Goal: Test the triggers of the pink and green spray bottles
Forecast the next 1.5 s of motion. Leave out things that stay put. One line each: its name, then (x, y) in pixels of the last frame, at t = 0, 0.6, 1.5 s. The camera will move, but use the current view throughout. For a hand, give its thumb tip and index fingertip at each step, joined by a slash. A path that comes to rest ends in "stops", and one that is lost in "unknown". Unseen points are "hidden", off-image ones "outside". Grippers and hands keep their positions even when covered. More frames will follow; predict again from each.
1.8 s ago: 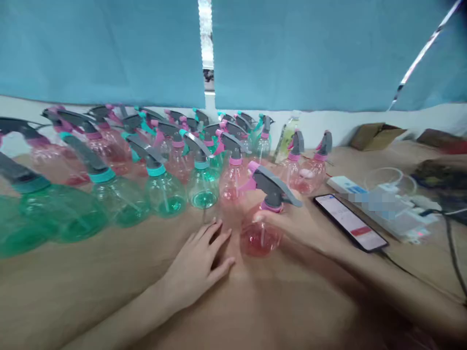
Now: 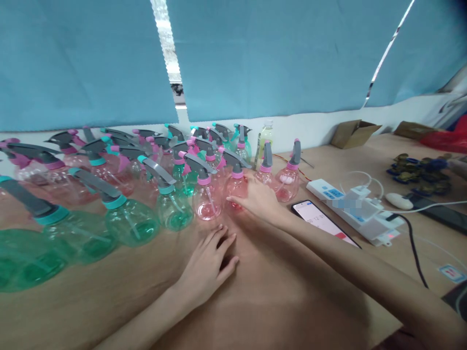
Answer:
pink spray bottle: (266, 173) (264, 179) (275, 201)
left hand: (235, 258)/(236, 237) (235, 257)/(236, 237) (260, 241)/(249, 205)
right hand: (231, 197)/(242, 178) (267, 189)/(269, 182) (272, 207)/(276, 192)

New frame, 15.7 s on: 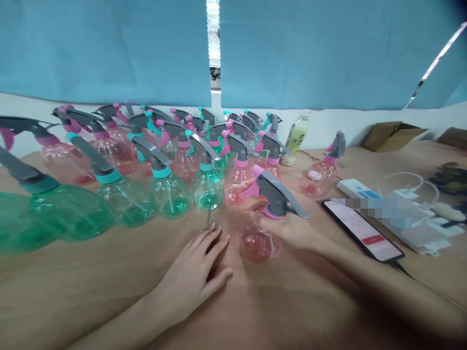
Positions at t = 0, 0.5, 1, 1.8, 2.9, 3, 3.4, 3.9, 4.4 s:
right hand: (255, 215)/(253, 216) (258, 215)/(254, 215) (259, 215)/(257, 215) (255, 213)/(252, 213) (252, 210)/(244, 207) (252, 210)/(245, 210) (252, 211)/(247, 211) unknown

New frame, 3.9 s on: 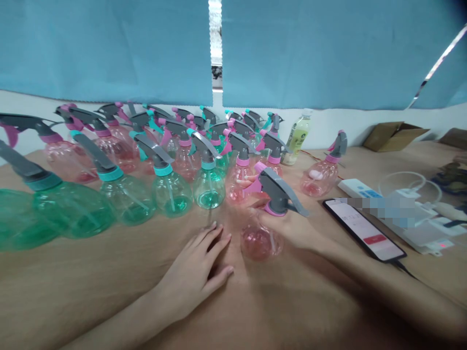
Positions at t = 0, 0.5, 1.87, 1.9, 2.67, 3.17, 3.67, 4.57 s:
pink spray bottle: (265, 225) (265, 225) hidden hidden (266, 223) (264, 223) (258, 221) (316, 191)

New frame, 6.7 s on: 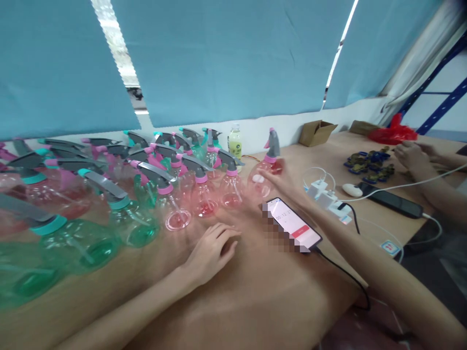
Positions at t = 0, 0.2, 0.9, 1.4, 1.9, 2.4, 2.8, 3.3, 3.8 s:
pink spray bottle: (267, 170) (262, 199) (211, 263) (123, 333) (139, 310) (154, 289) (150, 290) (155, 287) (154, 287)
left hand: (234, 242)/(242, 238) (236, 244)/(236, 223) (227, 288)/(211, 237) outside/(155, 283) (157, 336)/(163, 284) (156, 330)/(164, 282) unknown
right hand: (261, 171)/(265, 168) (262, 211)/(262, 198) (202, 282)/(200, 233) (123, 317)/(88, 293) unknown

